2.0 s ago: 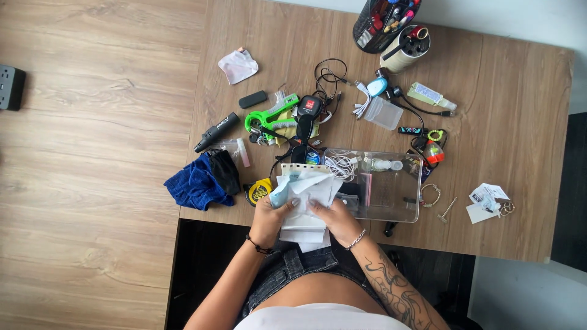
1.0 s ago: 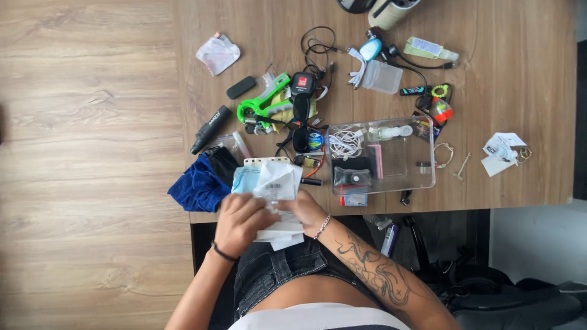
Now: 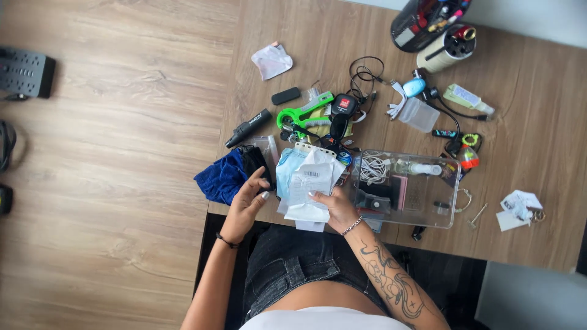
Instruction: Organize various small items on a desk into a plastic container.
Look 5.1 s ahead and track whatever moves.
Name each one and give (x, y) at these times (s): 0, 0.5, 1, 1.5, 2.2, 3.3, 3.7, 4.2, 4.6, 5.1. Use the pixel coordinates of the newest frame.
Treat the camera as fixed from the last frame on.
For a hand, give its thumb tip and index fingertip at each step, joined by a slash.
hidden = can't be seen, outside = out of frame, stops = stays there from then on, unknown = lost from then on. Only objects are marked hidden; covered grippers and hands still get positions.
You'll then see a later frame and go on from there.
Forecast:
bundle of paper receipts and blue face mask: (307, 186) (205, 192) (172, 158) (188, 155) (183, 155) stops
dark blue cloth: (221, 178) (221, 178) (213, 188) (217, 197) (245, 191) (121, 196) (137, 203) stops
black drawstring pouch: (256, 163) (256, 163) (256, 163) (244, 166) (276, 186) (209, 180) (219, 188) (222, 180) stops
pink lip gloss tube: (273, 148) (273, 148) (273, 148) (273, 148) (273, 148) (273, 148) (278, 161) (331, 194) (372, 202) (429, 183)
clear plastic container: (405, 188) (405, 188) (405, 188) (405, 188) (405, 188) (405, 188) (405, 188) (405, 188) (405, 188) (384, 186)
left hand: (272, 202)/(268, 183) (201, 206)/(192, 190) (165, 167)/(159, 152) (179, 168)/(169, 150) (236, 197)/(244, 179) (130, 205)/(95, 193) (219, 170)/(221, 155) (307, 196)/(321, 185) (367, 205)/(367, 210) (375, 211)/(376, 203)
right hand: (312, 194)/(307, 182) (241, 195)/(248, 178) (223, 201)/(213, 189) (224, 192)/(226, 156) (270, 176)/(272, 160) (245, 173)/(244, 158) (277, 168)/(281, 157) (329, 199)/(336, 193) (404, 207)/(391, 200) (444, 192)/(450, 187)

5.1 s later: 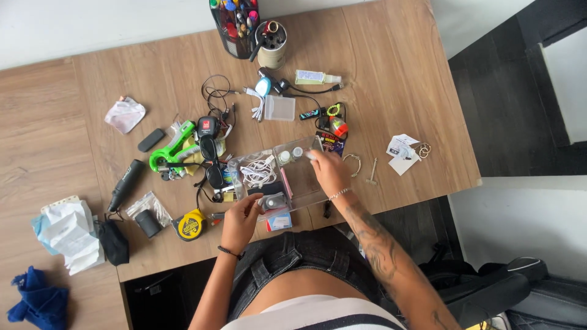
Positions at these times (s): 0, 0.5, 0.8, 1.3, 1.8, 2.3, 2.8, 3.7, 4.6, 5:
clear plastic container: (283, 177) (286, 182) (293, 179) (301, 178) stops
green hand grip strengthener: (173, 151) (173, 151) (173, 151) (173, 151) (173, 151) (173, 151) (174, 153) (111, 185) (98, 149) (106, 152)
yellow cleaning cloth: (190, 154) (190, 154) (190, 154) (190, 154) (190, 154) (190, 154) (190, 154) (190, 154) (190, 154) (178, 150)
black sunglasses: (211, 161) (211, 161) (211, 161) (211, 161) (213, 160) (210, 163) (206, 167) (198, 171) (202, 173) (199, 162)
dark bead bracelet: hidden hidden hidden hidden hidden hidden hidden (106, 201) (127, 174) (127, 180)
left hand: (259, 204)/(261, 197) (234, 213)/(236, 204) (227, 211)/(227, 203) (180, 224)/(180, 216) (197, 187)/(196, 180) (167, 177)/(161, 166) (158, 166)/(153, 158) (75, 178)/(78, 171) (118, 177)/(100, 165) (168, 154)/(163, 155)
right hand: (314, 159)/(315, 152) (308, 157)/(308, 149) (312, 160)/(309, 147) (241, 162)/(233, 161) (223, 171)/(226, 169) (216, 174)/(218, 174) (211, 180)/(212, 180) (176, 132)/(165, 127) (199, 154)/(191, 154) (186, 176)/(182, 166)

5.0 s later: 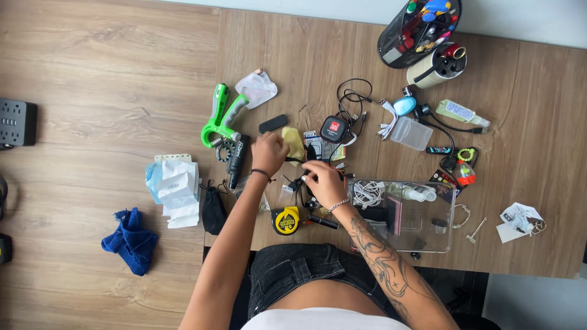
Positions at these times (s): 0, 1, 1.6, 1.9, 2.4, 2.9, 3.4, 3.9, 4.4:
yellow cleaning cloth: (293, 144) (320, 136) (369, 166) (396, 177) (359, 190) (349, 223) (355, 230) (380, 228) (379, 216)
white and pink printed cloth: (257, 89) (282, 112) (314, 183) (266, 144) (299, 169) (329, 198) (349, 193) (335, 201) (332, 191)
black sunglasses: (310, 163) (317, 176) (317, 176) (317, 176) (317, 176) hidden hidden hidden hidden
left hand: (283, 144)/(277, 144) (266, 109)/(266, 111) (316, 180)/(321, 173) (286, 173)/(288, 154) (297, 200)/(309, 183) (339, 206)/(343, 197) (353, 223)/(352, 215) (301, 191)/(310, 190) (314, 208)/(301, 190)
right hand: (302, 179)/(301, 167) (332, 131)/(322, 126) (390, 172)/(381, 164) (418, 190)/(411, 180) (376, 202)/(370, 193) (347, 207)/(341, 200) (356, 214)/(351, 207) (399, 204)/(382, 211) (379, 208)/(378, 194)

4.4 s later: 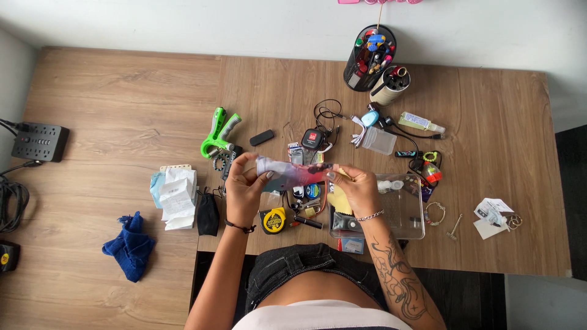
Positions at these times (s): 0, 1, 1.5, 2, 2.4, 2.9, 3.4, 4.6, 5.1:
yellow cleaning cloth: (338, 196) (342, 185) (312, 206) (332, 208) (344, 212) (308, 211) (299, 200) (308, 196) (313, 198)
white and pink printed cloth: (293, 174) (302, 159) (305, 169) (304, 193) (309, 201) (295, 181) (308, 176) hidden hidden
left hand: (269, 173)/(257, 159) (266, 149)/(266, 148) (294, 176)/(294, 168) (291, 185)/(301, 183) (299, 199)/(308, 183) (292, 181)/(303, 183) (282, 181)/(295, 179) (282, 184)/(296, 182) (277, 179)/(295, 191)
right hand: (329, 177)/(329, 168) (338, 160)/(337, 153) (294, 199)/(303, 167) (338, 176)/(320, 168) (326, 193)/(320, 180) (325, 179)/(307, 175) (319, 184)/(319, 177) (330, 176)/(328, 173) (334, 174)/(337, 170)

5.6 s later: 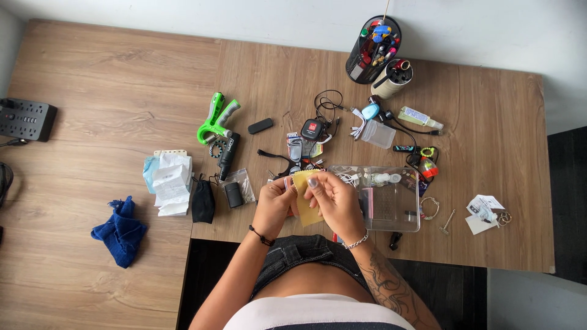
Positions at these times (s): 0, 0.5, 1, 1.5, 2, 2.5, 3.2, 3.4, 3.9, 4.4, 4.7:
yellow cleaning cloth: (307, 197) (307, 199) (295, 202) (276, 138) (274, 128) (281, 133) (273, 119) (271, 116) (267, 110) (277, 105) (277, 105)
white and pink printed cloth: (288, 184) (289, 187) (300, 190) (274, 125) (260, 122) (282, 122) (278, 127) (273, 105) (267, 101) (277, 97) (277, 97)
flat black oblong case: (260, 126) (260, 126) (260, 126) (260, 126) (260, 126) (260, 126) (260, 126) (260, 126) (260, 126) (267, 121) (306, 145)
left hand: (297, 184)/(304, 182) (305, 188)/(306, 185) (293, 192)/(293, 188) (266, 127)/(268, 124) (269, 124)/(269, 126) (265, 119)/(272, 116) (265, 133)/(268, 128) (262, 110)/(266, 104) (255, 114)/(258, 104) (265, 127)/(265, 126) (291, 153)/(302, 157)
right hand: (311, 183)/(307, 182) (317, 191)/(314, 177) (304, 205)/(304, 199) (291, 130)/(289, 130) (277, 117)/(279, 108) (287, 122)/(286, 124) (292, 135)/(292, 132) (302, 137)/(302, 129) (303, 150)/(303, 141) (293, 146)/(293, 142) (296, 152)/(297, 138)

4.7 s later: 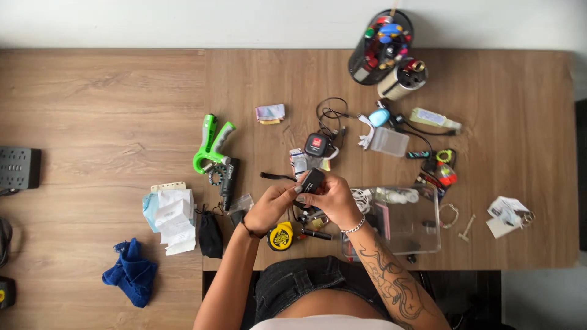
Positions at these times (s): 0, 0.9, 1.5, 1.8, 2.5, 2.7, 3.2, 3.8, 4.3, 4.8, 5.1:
flat black oblong case: (311, 182) (364, 215) (351, 215) (351, 215) (353, 213) (361, 213) stops
small yellow tag-like item: hidden hidden hidden hidden hidden hidden (361, 212) (390, 204) (395, 208) (392, 206) (388, 206)
coiled orange cable: (324, 210) (324, 210) (324, 210) (324, 210) (324, 210) (324, 210) (324, 205) (324, 198) (348, 198) (364, 194) (361, 193)
left hand: (295, 192)/(307, 192) (337, 219)/(329, 223) (290, 223)/(286, 226) (292, 214)/(288, 217) (328, 187)/(326, 181) (326, 181)/(324, 182) (336, 204)/(332, 202) (318, 191)/(320, 190) (338, 198)/(339, 193) (364, 200)/(360, 196) (358, 214)/(352, 210)
right hand: (302, 197)/(300, 176) (376, 212)/(374, 204) (364, 210)/(362, 211) (364, 216)/(361, 215) (364, 217)/(363, 216) (369, 213)/(365, 206) (362, 219)/(357, 211) (394, 209)/(389, 202) stops

